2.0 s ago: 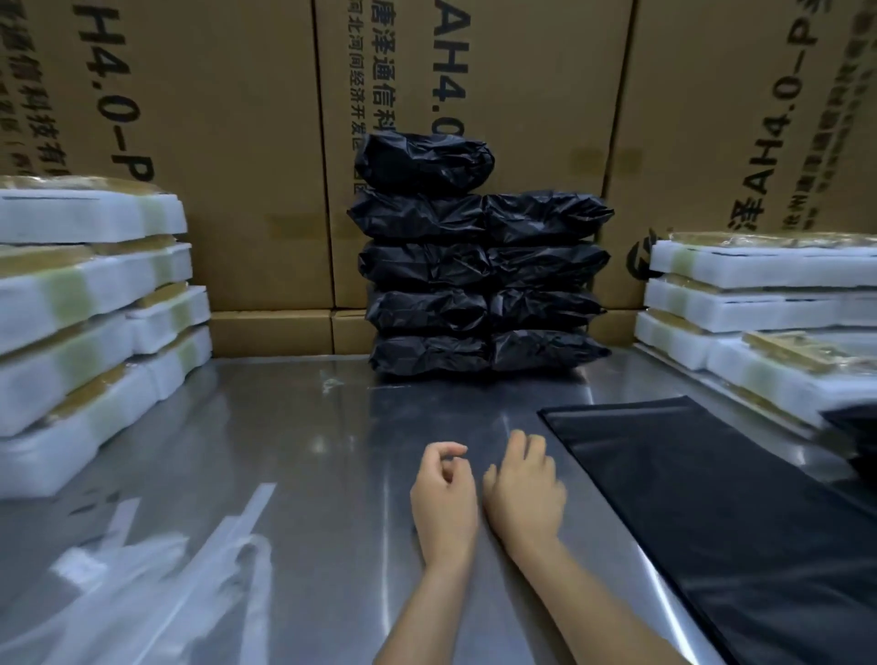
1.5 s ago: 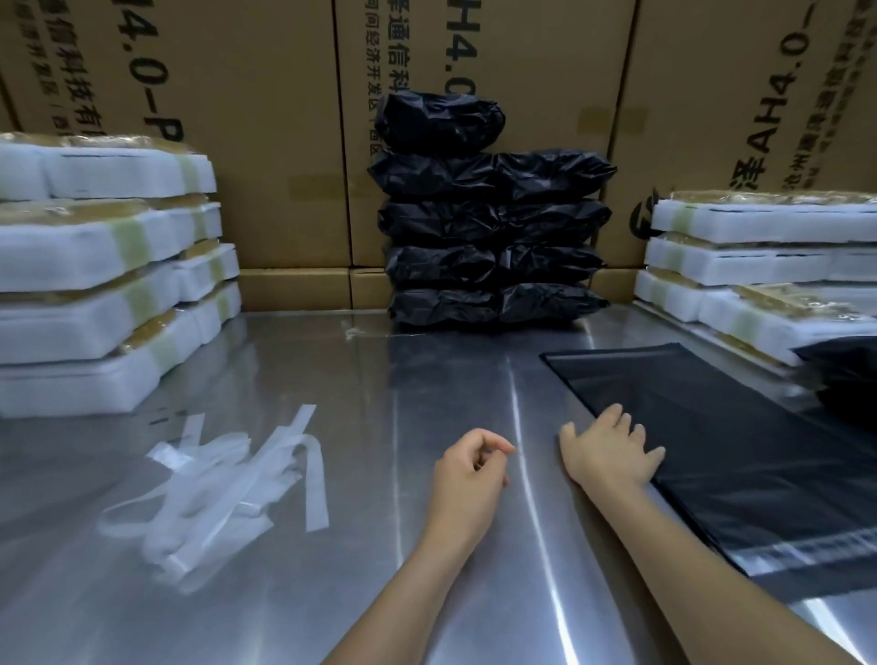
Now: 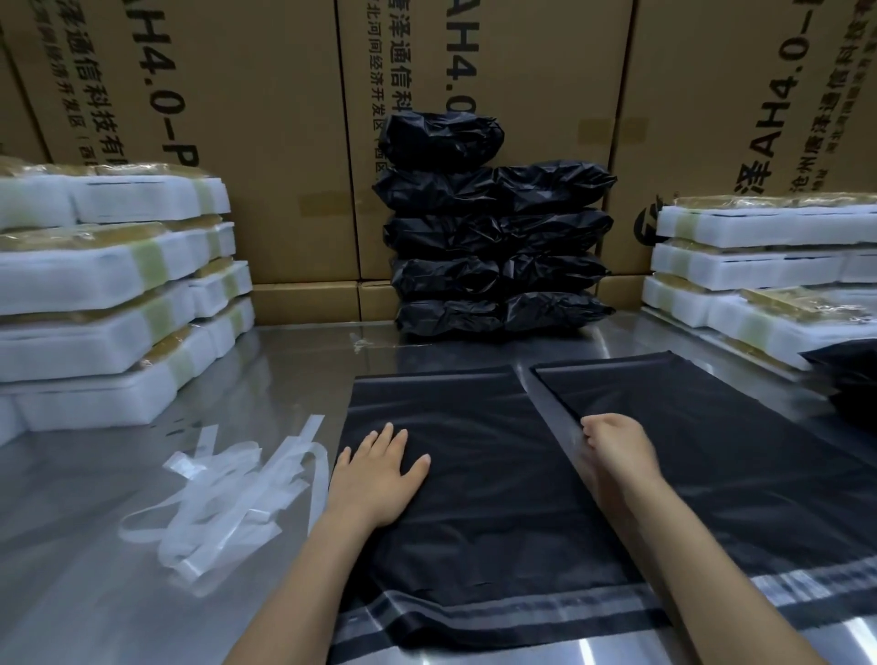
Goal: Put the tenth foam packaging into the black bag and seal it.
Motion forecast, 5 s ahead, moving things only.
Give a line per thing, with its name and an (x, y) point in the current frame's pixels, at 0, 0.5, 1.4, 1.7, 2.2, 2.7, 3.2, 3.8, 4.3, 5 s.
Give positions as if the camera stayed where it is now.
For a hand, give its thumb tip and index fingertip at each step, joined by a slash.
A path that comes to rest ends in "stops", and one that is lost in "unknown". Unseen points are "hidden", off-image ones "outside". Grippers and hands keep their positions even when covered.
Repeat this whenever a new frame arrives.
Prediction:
black plastic mailer bag: (473, 494) (472, 492) (445, 450) (445, 450) (445, 450) (445, 450) (445, 450) (445, 450) (445, 450) (451, 428)
white foam package with yellow packet: (99, 267) (99, 267) (99, 267) (88, 269) (89, 271) (87, 273) (89, 287) (394, 354) (481, 381) (566, 362)
stack of flat black mailer bags: (719, 466) (724, 443) (731, 447) stops
translucent adhesive liner strip: (500, 613) (503, 612) (421, 526) (421, 526) (421, 526) (421, 526) (421, 526) (421, 526) (421, 526) (497, 514)
left hand: (423, 453)/(402, 423) (428, 455)/(406, 425) (268, 382)/(272, 388) (92, 264)/(64, 288) (86, 238)/(79, 285) (101, 235)/(95, 272) (138, 263)/(122, 294) (393, 392)/(376, 394) (518, 460)/(456, 427) (470, 493)/(452, 463)
right hand: (595, 437)/(587, 449) (598, 406)/(603, 398) (445, 496)/(438, 467) (439, 495)/(430, 468) (434, 494)/(426, 465) (430, 491)/(423, 464) (452, 494)/(456, 476) (471, 438)/(464, 424) (492, 431)/(481, 420) (613, 398)/(582, 382)

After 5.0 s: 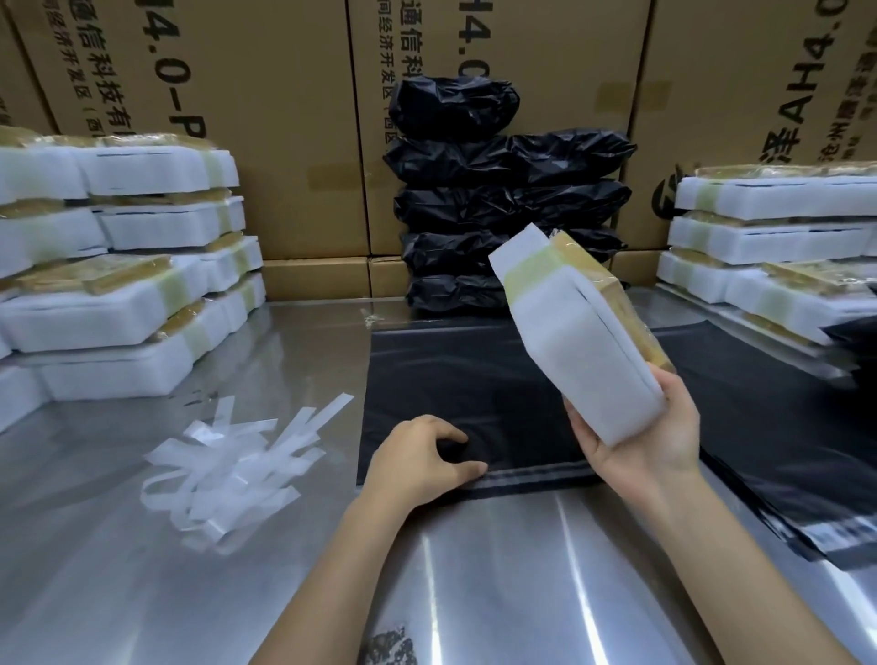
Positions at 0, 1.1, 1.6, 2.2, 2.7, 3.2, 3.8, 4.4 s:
black plastic mailer bag: (466, 398) hidden (411, 407) (370, 372) (428, 344) (462, 348) (510, 349) (474, 371)
white foam package with yellow packet: (582, 333) hidden (536, 399) (540, 433) (551, 429) (555, 404) (555, 411) (564, 448)

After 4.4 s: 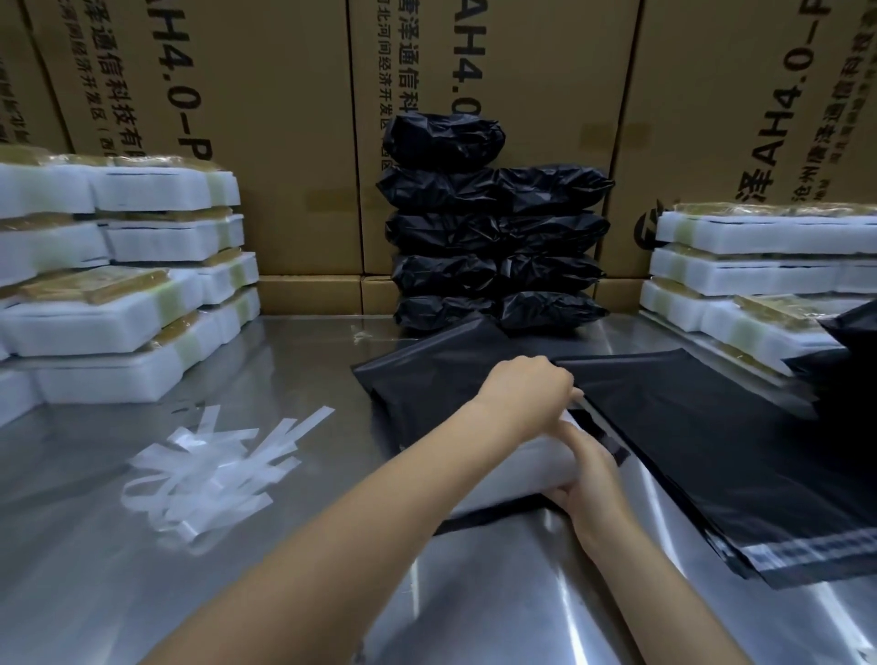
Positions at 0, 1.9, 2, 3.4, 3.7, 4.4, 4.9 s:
black plastic mailer bag: (445, 391) (548, 438) (549, 446) (493, 423) (493, 442) (492, 447) (484, 450)
translucent adhesive liner strip: hidden hidden (531, 600) (525, 556) (504, 558) (494, 550) (489, 558)
left hand: (567, 386)/(550, 387) (541, 493)/(588, 444) (458, 501)/(498, 421) (481, 550)/(523, 449) (377, 487)/(403, 408) (352, 514)/(398, 465) (373, 505)/(423, 470)

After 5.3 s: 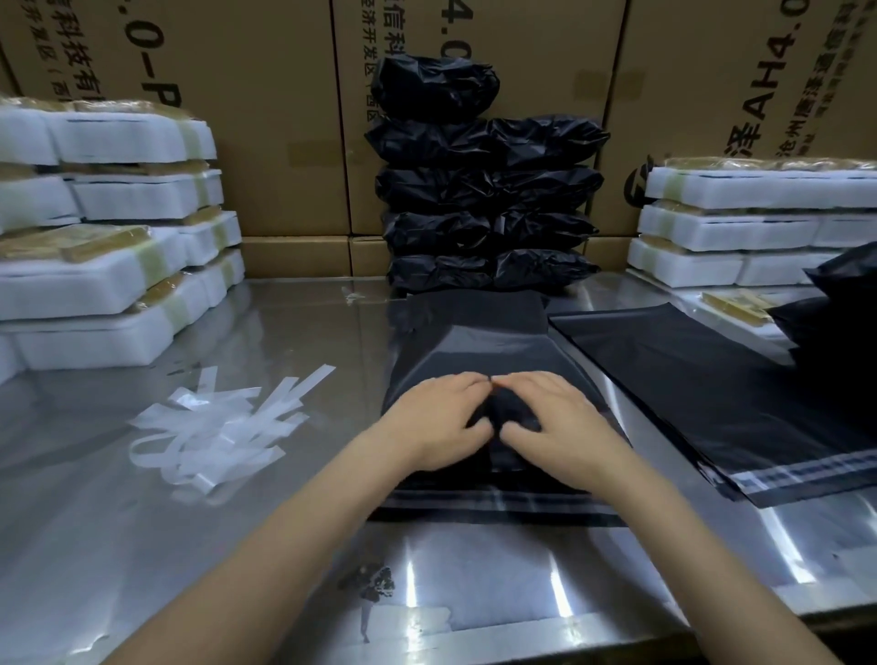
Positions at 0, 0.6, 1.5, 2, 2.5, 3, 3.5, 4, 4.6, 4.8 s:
black plastic mailer bag: (486, 384) (486, 376) (485, 370) (485, 371) (484, 365) (483, 366) (485, 360) (483, 363) (484, 366) (484, 370)
translucent adhesive liner strip: (496, 502) (505, 495) (487, 461) (489, 455) (489, 439) (487, 439) (487, 448) (488, 435) (468, 444) (512, 447)
left hand: (491, 418)/(497, 379) (491, 445)/(490, 380) (448, 400)/(449, 380) (453, 405)/(457, 369) (397, 401)/(412, 371) (402, 407)/(417, 379) (482, 395)/(484, 382) (413, 378)/(406, 384) (399, 431)/(383, 444) (389, 453)/(387, 441)
right hand: (501, 422)/(485, 369) (493, 393)/(503, 396) (501, 393)/(531, 391) (527, 399)/(518, 377) (606, 408)/(576, 388) (599, 408)/(579, 382) (492, 393)/(487, 378) (576, 389)/(580, 392) (450, 402)/(452, 406) (385, 422)/(409, 441)

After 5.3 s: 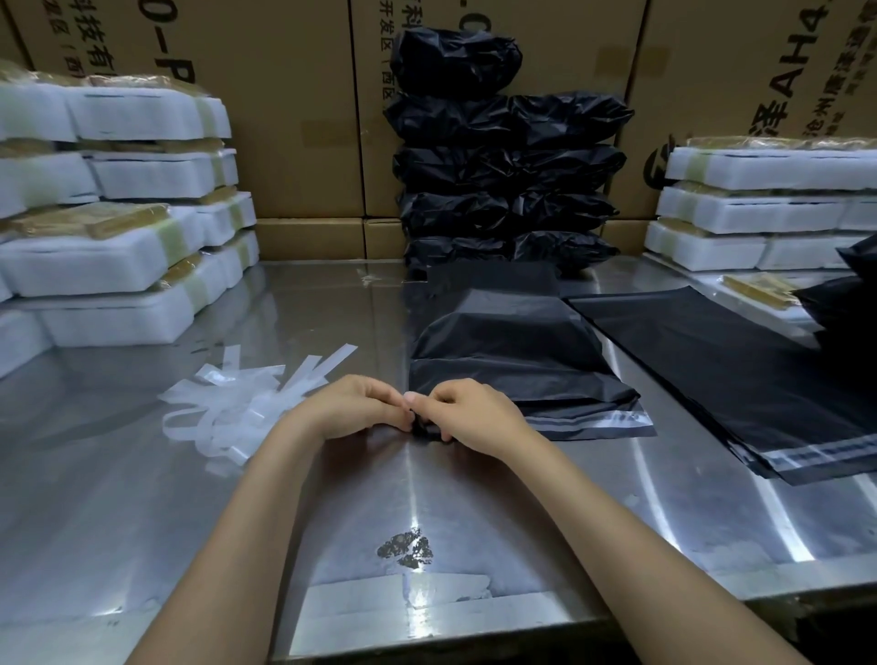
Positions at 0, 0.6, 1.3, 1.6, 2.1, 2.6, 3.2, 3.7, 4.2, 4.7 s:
black plastic mailer bag: (507, 350) (509, 350) (512, 353) (516, 353) (523, 357) (519, 354) (531, 347) (531, 347) (528, 355) (524, 321)
translucent adhesive liner strip: (541, 425) (536, 419) (624, 417) (650, 403) (728, 409) (659, 401) (457, 364) hidden hidden hidden
left hand: (413, 422)/(415, 422) (408, 425)/(397, 424) (400, 442)/(394, 440) (402, 441)/(395, 440) (404, 444)/(396, 443) (451, 416)/(398, 430) (434, 345)/(452, 333) (399, 385)/(426, 334) (418, 371)/(454, 359) (428, 362)/(441, 357)
right hand: (406, 387)/(427, 422) (445, 375)/(440, 390) (535, 411)/(613, 436) (619, 357)/(624, 377) (755, 359)/(770, 394) (645, 344)/(668, 371) (521, 316)/(444, 352) (664, 355)/(651, 335) (638, 391)/(594, 351) (618, 367)/(608, 364)

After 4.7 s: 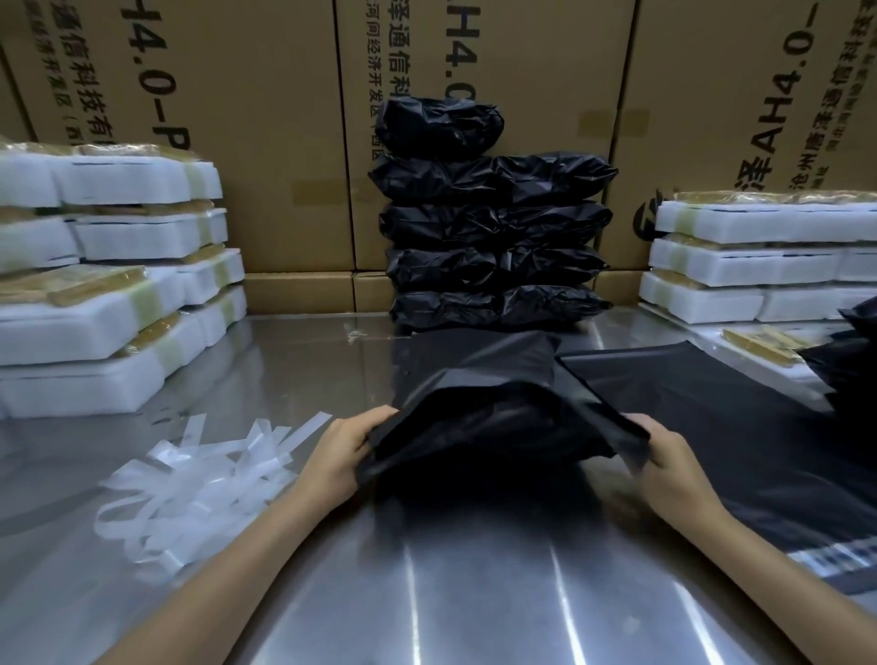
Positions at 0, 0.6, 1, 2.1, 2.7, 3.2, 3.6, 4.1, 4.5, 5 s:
black plastic mailer bag: (496, 404) (513, 423) (501, 427) (499, 410) (492, 397) (488, 392) (488, 406) (488, 424) (489, 425) (493, 431)
left hand: (400, 440)/(413, 436) (400, 405)/(424, 418) (426, 417)/(417, 397) (391, 322)/(393, 342) (414, 373)/(411, 388) (414, 375)/(411, 394) unknown
right hand: (610, 444)/(597, 444) (614, 423)/(611, 425) (638, 395)/(636, 393) (586, 335)/(582, 347) (543, 366)/(556, 386) (545, 375)/(558, 386) unknown

